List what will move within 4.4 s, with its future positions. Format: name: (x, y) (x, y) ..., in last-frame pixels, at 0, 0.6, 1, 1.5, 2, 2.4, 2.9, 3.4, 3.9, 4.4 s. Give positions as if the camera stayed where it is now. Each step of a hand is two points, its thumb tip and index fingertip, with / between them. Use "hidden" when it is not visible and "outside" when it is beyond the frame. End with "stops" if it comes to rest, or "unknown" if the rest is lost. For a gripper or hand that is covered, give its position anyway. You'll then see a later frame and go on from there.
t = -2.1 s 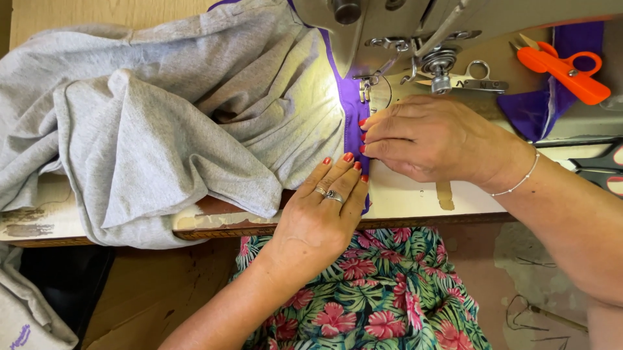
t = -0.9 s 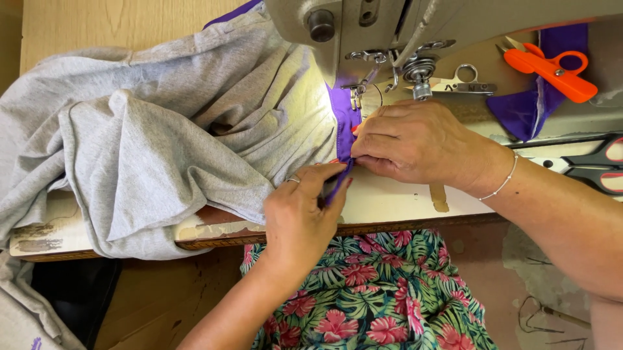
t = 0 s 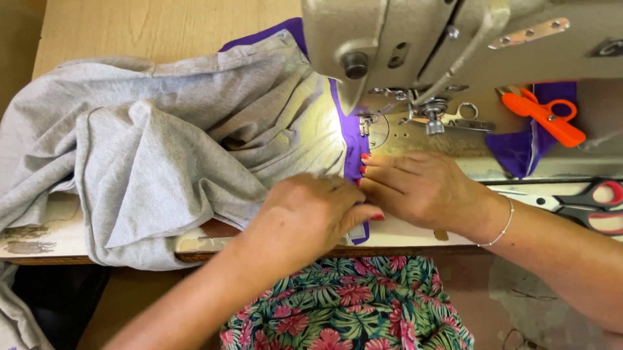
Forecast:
grey garment with purple trim: (190, 146) (192, 143) (196, 145) (204, 145) (198, 146) (199, 145) (197, 146) (200, 148) (201, 146) (193, 146)
left hand: (380, 208)/(359, 196) (360, 173)/(359, 162) (361, 174)/(358, 172) (365, 172)/(369, 167) (362, 169)/(370, 161) (340, 174)/(370, 160) (340, 176)/(368, 161) (355, 173)/(372, 168) (339, 178)/(370, 165) (335, 182)/(369, 165)
right hand: (360, 189)/(366, 188) (364, 182)/(366, 186) (367, 184)/(370, 187) (388, 149)/(388, 153) (388, 144)/(382, 148) (386, 147)/(382, 151) (376, 153)/(377, 154) (388, 148)/(390, 149) (384, 150)/(384, 154) (384, 144)/(378, 143)

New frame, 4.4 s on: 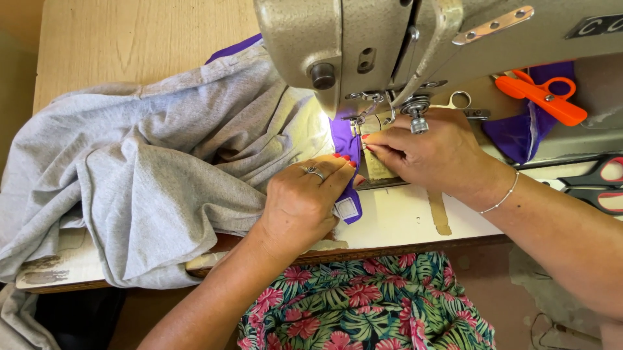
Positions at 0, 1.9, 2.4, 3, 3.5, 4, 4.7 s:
grey garment with purple trim: (183, 165) (170, 167) (169, 169) (145, 187) (141, 216) (175, 193) (190, 180)
left hand: (328, 186)/(360, 166) (357, 163)/(359, 171) (347, 169)/(359, 154) (296, 235)/(319, 189) (298, 211)/(287, 160) (362, 197)/(346, 111) (357, 190)/(333, 132)

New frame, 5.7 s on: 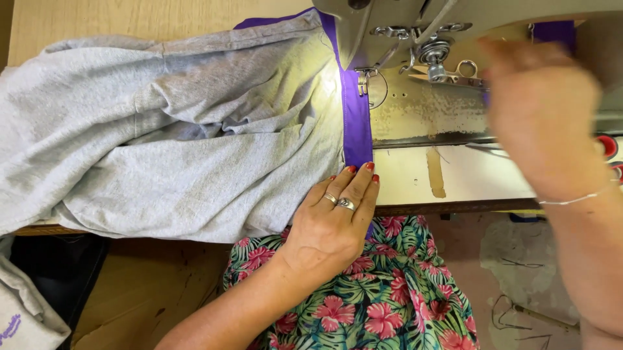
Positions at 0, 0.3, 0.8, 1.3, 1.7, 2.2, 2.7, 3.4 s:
orange thread snips: (531, 65) (529, 63) (428, 160) (410, 166) (400, 169) (402, 170) (399, 154) (432, 145)
left hand: (362, 201)/(375, 178) (359, 189)/(364, 204) (372, 192)/(370, 200) (373, 197)/(373, 197) (374, 193)/(376, 190) (378, 198)/(371, 202) (383, 196)/(373, 194) (384, 198)/(369, 203)
right hand: (493, 77)/(482, 46) (537, 78)/(533, 58) (419, 166)/(421, 138) (401, 163)/(406, 142) (398, 165)/(399, 145) (393, 163)/(396, 144) (387, 154)/(392, 133) (423, 148)/(425, 119)

